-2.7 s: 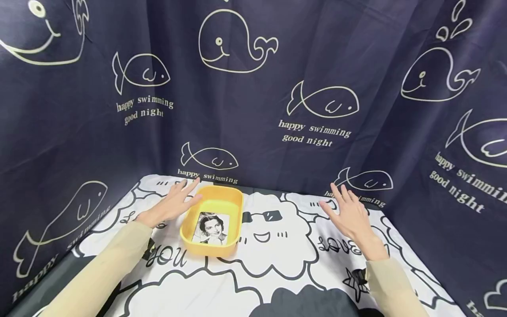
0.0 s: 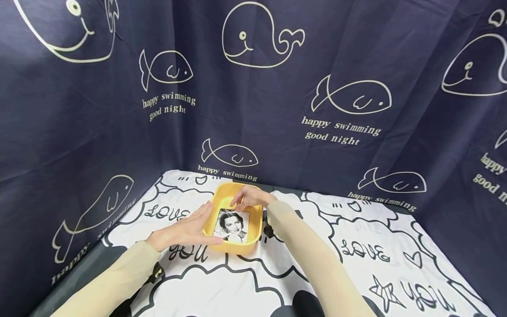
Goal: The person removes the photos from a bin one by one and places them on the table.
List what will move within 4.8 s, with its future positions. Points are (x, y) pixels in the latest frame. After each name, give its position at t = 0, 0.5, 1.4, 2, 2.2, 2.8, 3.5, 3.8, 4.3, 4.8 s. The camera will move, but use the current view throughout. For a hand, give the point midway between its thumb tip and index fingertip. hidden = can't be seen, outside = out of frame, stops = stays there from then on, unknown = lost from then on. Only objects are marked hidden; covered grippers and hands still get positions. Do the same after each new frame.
black-and-white close-up portrait photo: (231, 226) (231, 226) (233, 224) (235, 219) (239, 210) (284, 205) (293, 223) stops
right hand: (240, 210) (242, 214) (241, 215) (240, 201) (244, 192) (291, 190) (301, 209) (300, 211) (289, 198) (256, 190)

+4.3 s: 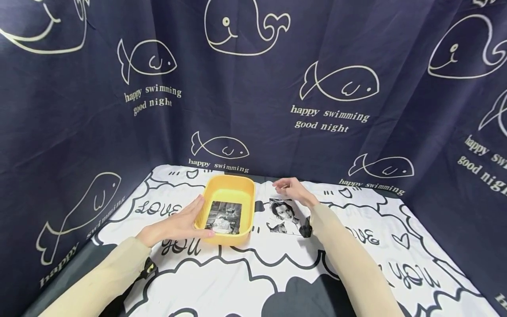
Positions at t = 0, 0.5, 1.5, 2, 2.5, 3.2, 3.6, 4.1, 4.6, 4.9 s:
dark black-and-white scene photo: (223, 217) (223, 217) (223, 217) (223, 217) (226, 216) (224, 212) (228, 206) (255, 186) (304, 209) (321, 218)
right hand: (280, 189) (247, 182) (234, 202) (234, 207) (235, 208) (233, 198) (237, 189) (264, 169) (311, 188) (326, 201)

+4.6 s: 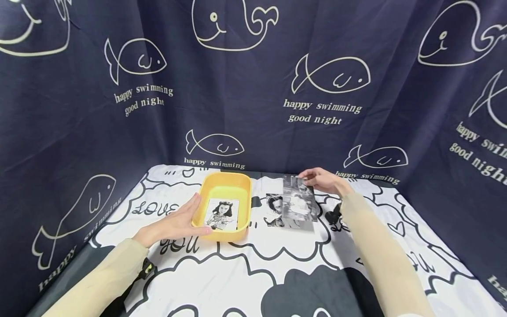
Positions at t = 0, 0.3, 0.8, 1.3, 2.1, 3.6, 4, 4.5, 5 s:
dark black-and-white scene photo: (298, 203) (316, 211) (315, 213) (313, 212) hidden (315, 213) stops
right hand: (306, 182) (321, 194) (322, 198) (319, 200) (262, 177) (234, 200) stops

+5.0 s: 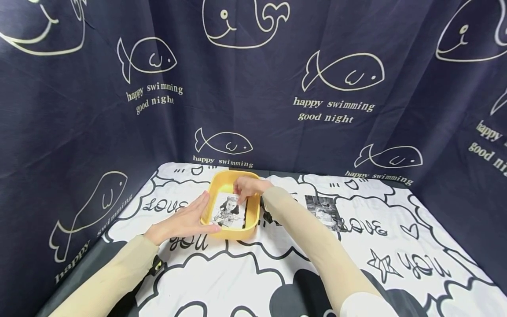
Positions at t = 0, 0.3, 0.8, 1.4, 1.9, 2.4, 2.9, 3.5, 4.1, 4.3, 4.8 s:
light photo of a long-haired woman: (228, 210) (227, 209) (228, 201) (270, 180) (333, 195) (364, 216) (359, 216) stops
right hand: (242, 201) (241, 196) (241, 185) (282, 165) (343, 181) (369, 199) (365, 202) (353, 194) (294, 168) (273, 167) (241, 181)

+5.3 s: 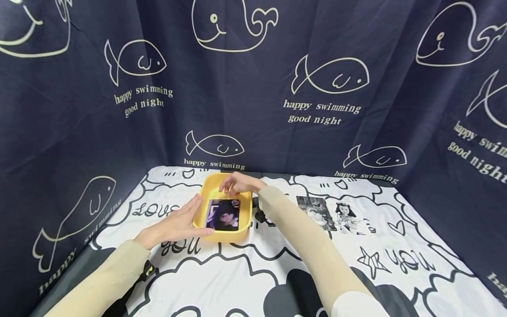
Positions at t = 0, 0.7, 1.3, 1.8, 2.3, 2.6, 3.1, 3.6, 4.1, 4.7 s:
purple portrait photo: (223, 215) (223, 215) (222, 214) (221, 212) (220, 210) (221, 209) (231, 191) (288, 186) (348, 201) (393, 219)
right hand: (230, 194) (232, 202) (232, 204) (231, 200) (230, 196) (231, 192) (243, 175) (298, 171) (355, 184) (390, 201)

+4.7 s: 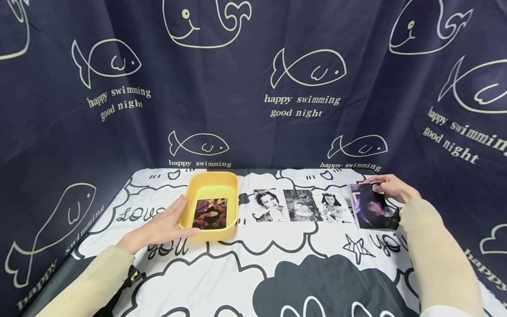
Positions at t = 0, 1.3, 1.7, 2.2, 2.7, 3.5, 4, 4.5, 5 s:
right hand: (372, 189) (349, 171) (305, 163) (259, 164) (224, 178) (215, 195) (218, 198) (220, 202) (220, 203)

